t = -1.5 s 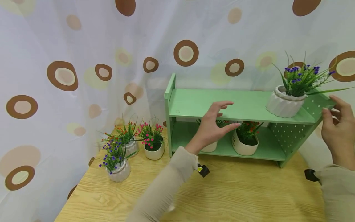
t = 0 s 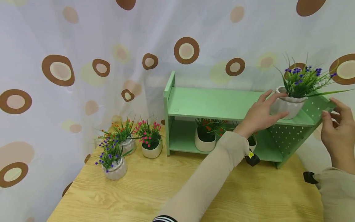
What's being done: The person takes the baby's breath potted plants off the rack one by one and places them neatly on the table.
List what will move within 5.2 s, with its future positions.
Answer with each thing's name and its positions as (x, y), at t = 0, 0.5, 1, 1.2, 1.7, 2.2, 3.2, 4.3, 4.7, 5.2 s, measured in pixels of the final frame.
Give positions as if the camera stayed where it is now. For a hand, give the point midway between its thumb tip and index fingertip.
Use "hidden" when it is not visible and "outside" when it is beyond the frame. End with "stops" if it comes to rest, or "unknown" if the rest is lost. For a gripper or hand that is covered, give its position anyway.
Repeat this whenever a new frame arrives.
purple flowers in ribbed white pot: (291, 97) (289, 99) (284, 103) (280, 103) (265, 112) (249, 122) (200, 136) (164, 161) (157, 165) (154, 167)
left hand: (287, 104) (286, 106) (281, 108) (276, 108) (261, 116) (245, 125) (196, 139) (165, 162) (158, 165) (156, 166)

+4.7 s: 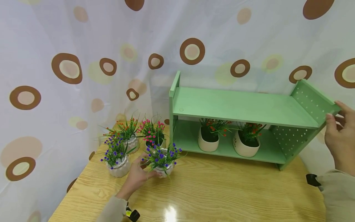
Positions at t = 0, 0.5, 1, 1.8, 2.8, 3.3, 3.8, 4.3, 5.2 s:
left hand: (162, 164) (159, 165) (158, 167) (158, 166) (157, 165) (150, 150) (192, 140) (208, 135) (212, 135)

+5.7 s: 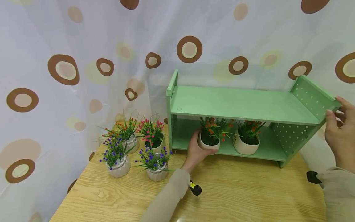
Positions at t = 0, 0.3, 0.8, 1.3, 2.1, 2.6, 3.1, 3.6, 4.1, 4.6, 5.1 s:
orange flowers in cream oval pot: (211, 138) (212, 145) (210, 158) (205, 168) (202, 174) (201, 176) stops
left hand: (212, 137) (212, 143) (210, 155) (206, 165) (203, 171) (201, 174) (200, 173) (199, 169) (193, 145) (179, 97) (179, 93)

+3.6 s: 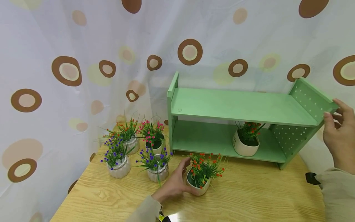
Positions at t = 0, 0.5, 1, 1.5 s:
left hand: (199, 170) (193, 145) (179, 98) (180, 94)

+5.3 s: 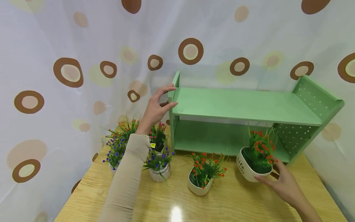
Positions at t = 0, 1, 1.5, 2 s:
orange flowers in cream oval pot with lettering: (257, 160) (254, 180) (251, 182) (251, 182)
right hand: (262, 162) (260, 181) stops

